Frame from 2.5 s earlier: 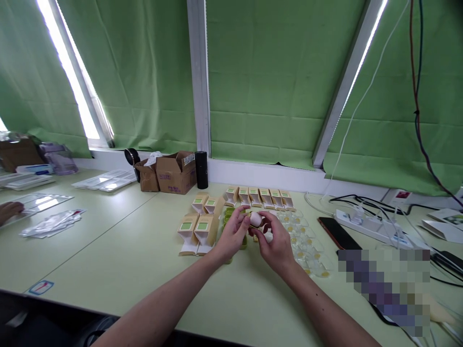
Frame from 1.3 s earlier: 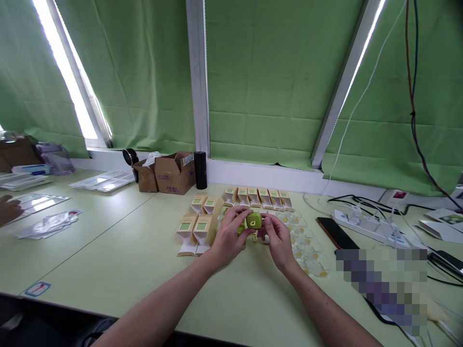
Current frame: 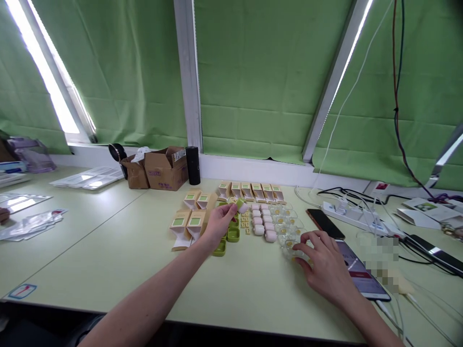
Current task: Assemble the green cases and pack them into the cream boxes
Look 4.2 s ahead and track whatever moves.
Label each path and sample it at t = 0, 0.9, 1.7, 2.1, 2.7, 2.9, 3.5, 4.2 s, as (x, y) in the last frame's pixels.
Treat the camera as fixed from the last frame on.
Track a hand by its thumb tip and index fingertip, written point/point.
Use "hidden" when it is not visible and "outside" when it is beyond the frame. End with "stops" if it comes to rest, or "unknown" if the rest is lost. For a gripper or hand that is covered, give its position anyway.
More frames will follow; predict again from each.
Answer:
green case lid with gold ring: (239, 204) (233, 199) (233, 199) (234, 201) (241, 206) (242, 207) (243, 211) (244, 212)
clear plastic case base: (291, 250) (260, 208) (251, 217) stops
left hand: (239, 204)/(241, 211) (230, 201)/(235, 206) (231, 201)/(235, 206) (234, 201)/(236, 204) (240, 207)/(241, 211) (241, 208)/(242, 211) (244, 210)/(244, 212) (247, 213)/(246, 213)
right hand: (301, 255)/(294, 251) (269, 209)/(266, 201) (247, 222)/(256, 208) (243, 227)/(253, 213) (247, 228)/(257, 213) (248, 225)/(256, 212) stops

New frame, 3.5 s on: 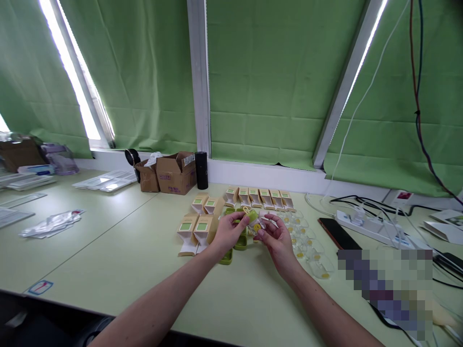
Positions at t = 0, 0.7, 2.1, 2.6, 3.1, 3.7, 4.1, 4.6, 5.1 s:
green case lid with gold ring: (252, 217) (253, 219) (255, 219) (257, 221) (258, 219) (256, 223) (255, 227) (260, 244) (260, 248)
clear plastic case base: (257, 226) (257, 226) (263, 220) (263, 221) (264, 221) (261, 224) (261, 229) (260, 253) (260, 257)
left hand: (252, 217)/(252, 219) (255, 220)/(255, 220) (253, 229)/(254, 212) (252, 231)/(254, 213) (255, 228)/(253, 213) (255, 234)/(256, 213) (255, 237)/(258, 219) (263, 259)/(265, 244) (263, 264)/(265, 246)
right hand: (258, 230)/(266, 218) (257, 231)/(265, 217) (264, 225)/(265, 212) (266, 224)/(263, 214) (265, 226)/(269, 210) (258, 233)/(270, 210) (276, 230)/(280, 211) (278, 224)/(280, 212) (276, 223)/(278, 213)

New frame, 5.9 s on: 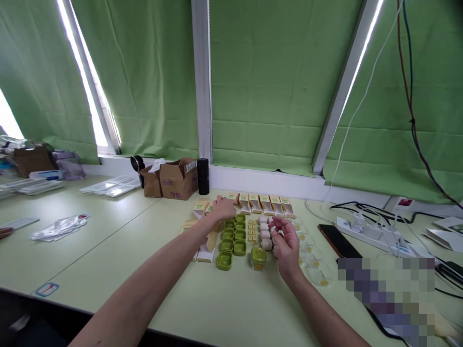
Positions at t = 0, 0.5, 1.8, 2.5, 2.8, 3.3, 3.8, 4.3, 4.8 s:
cream box with green label: (232, 199) hidden (268, 212) (256, 228) (255, 229) (244, 213) (249, 219) (255, 219) (254, 219)
right hand: (273, 228)/(274, 220) (273, 228)/(273, 219) (271, 223)/(273, 214) (265, 237)/(266, 218) (271, 231)/(271, 216) (272, 231)/(273, 217) (262, 235)/(257, 220) (266, 231)/(259, 220) (266, 231)/(259, 219)

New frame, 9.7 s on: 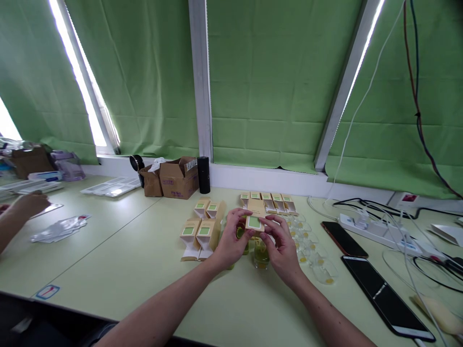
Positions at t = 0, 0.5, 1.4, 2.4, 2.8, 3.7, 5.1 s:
green case lid with gold ring: (260, 254) (260, 254) (260, 254) (274, 251) (273, 252) (278, 233) (259, 246)
clear plastic case base: (261, 265) (261, 265) (261, 265) (269, 264) (272, 263) (275, 244) hidden
cream box with green label: (255, 219) (256, 214) (245, 213) (257, 257) (256, 258) stops
left hand: (253, 228)/(252, 215) (254, 231)/(254, 210) (247, 219)/(240, 208) (248, 267)/(253, 241) (248, 261)/(252, 240) (246, 244)/(252, 233) (238, 248)/(251, 231)
right hand: (263, 231)/(259, 221) (263, 231)/(260, 216) (263, 236)/(255, 231) (276, 258)/(272, 252) (277, 263)/(271, 249) (281, 242)/(278, 229) (264, 256)/(259, 245)

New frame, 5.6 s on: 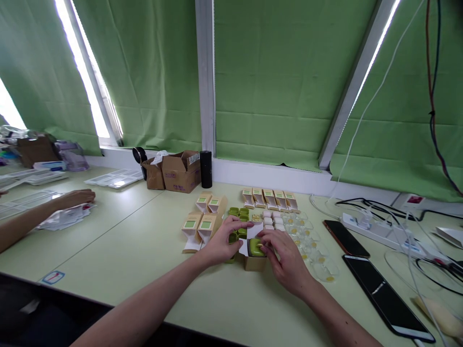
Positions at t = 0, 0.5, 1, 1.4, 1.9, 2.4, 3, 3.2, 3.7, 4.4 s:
left hand: (240, 243)/(253, 225) (240, 243)/(253, 226) (240, 244)/(254, 226) (240, 242)/(254, 226) (242, 241)/(253, 226) (249, 242)/(252, 228) stops
right hand: (265, 245)/(261, 250) (263, 246)/(259, 251) (262, 246)/(258, 252) (268, 241)/(262, 245) (273, 234)/(271, 232) (272, 235)/(271, 231) (270, 238)/(269, 230) (268, 239)/(268, 230) (263, 244)/(263, 231) (263, 246)/(264, 228)

